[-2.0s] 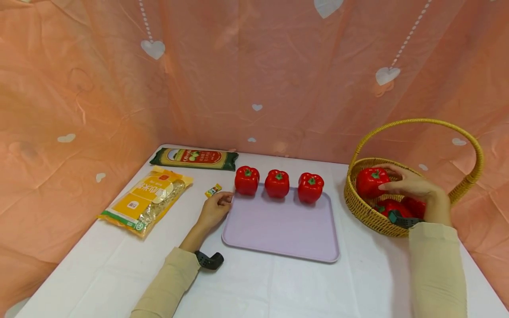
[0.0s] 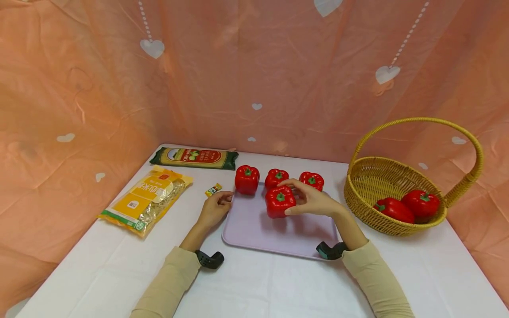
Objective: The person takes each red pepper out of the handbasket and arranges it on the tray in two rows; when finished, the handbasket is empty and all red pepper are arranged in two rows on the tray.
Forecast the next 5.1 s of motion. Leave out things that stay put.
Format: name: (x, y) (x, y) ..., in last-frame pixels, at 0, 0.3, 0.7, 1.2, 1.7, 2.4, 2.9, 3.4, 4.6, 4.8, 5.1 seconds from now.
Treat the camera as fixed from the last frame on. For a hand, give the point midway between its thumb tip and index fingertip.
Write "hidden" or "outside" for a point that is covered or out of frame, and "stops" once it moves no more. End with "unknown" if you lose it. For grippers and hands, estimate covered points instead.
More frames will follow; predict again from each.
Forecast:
red bell pepper: (280, 202) (270, 203) (261, 204) (257, 204) (254, 205) (243, 204) stops
right hand: (279, 199) (268, 201) (259, 202) (256, 203) (255, 203) (244, 202) (244, 202) (250, 196) (357, 161) (380, 160) (396, 162)

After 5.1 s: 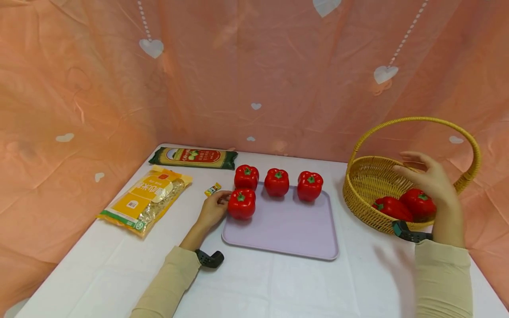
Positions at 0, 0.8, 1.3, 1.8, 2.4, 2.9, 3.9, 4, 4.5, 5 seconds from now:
red bell pepper: (418, 203) (418, 203) (421, 205) (412, 194) (402, 181) (377, 174) (305, 192) (300, 195) (286, 204) (282, 208)
right hand: (394, 161) (397, 176) (401, 189) unknown

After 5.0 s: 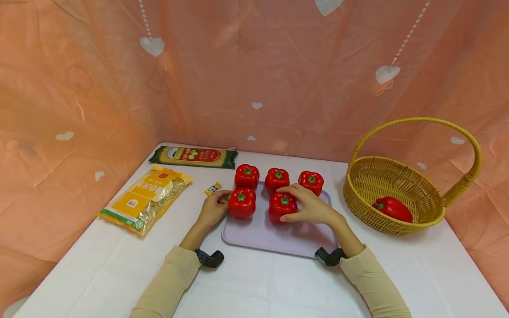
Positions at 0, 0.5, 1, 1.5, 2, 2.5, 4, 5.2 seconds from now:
right hand: (277, 205) (280, 208) (286, 206) (284, 204) (282, 203) (285, 201) (386, 184) (383, 201)

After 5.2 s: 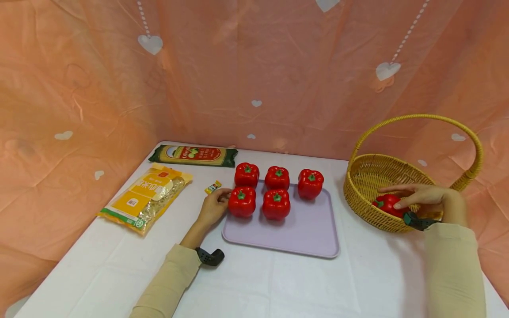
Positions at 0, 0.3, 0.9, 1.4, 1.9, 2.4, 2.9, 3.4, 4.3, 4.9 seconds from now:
red bell pepper: (390, 205) (389, 204) (391, 205) (391, 184) (383, 176) (362, 183) (337, 195) (320, 205) (311, 207) (310, 208)
right hand: (383, 198) (386, 200) (389, 201) (389, 179) (381, 172) (360, 182) (336, 194) (319, 205) (309, 208) (310, 208)

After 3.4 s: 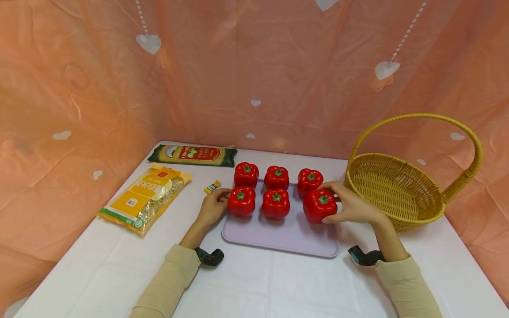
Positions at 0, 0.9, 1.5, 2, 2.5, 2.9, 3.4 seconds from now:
red bell pepper: (320, 205) (311, 207) stops

